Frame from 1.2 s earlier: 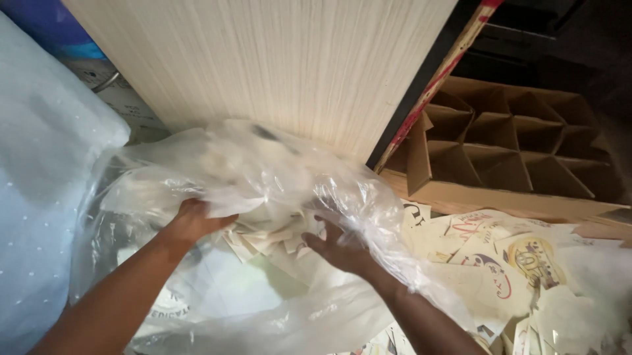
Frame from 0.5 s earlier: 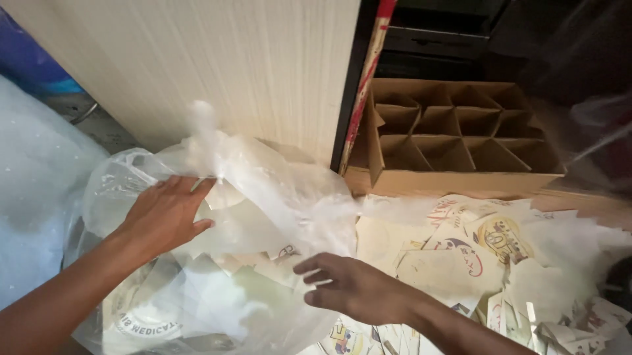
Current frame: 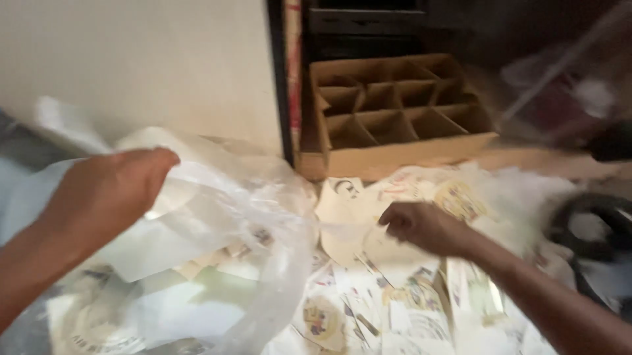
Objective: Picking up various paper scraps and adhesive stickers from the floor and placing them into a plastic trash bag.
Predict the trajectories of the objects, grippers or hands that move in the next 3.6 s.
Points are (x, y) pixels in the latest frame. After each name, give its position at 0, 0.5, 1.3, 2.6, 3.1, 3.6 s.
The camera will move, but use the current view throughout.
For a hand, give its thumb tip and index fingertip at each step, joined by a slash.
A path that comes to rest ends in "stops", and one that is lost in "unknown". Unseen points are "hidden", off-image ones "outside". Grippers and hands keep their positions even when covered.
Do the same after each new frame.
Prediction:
translucent paper scrap with red and purple logo: (403, 253) (403, 253) (403, 253) (433, 204) (440, 199) (428, 203)
left hand: (165, 174)/(169, 172) (391, 186)/(382, 174) (389, 210)/(383, 209) (420, 178)/(412, 172) (431, 191)/(429, 183) (434, 174)/(421, 163)
right hand: (389, 232)/(385, 223) (513, 202)/(514, 207) (424, 233)/(445, 213) (466, 191)/(470, 185) (487, 176)/(487, 175) (447, 193)/(452, 182)

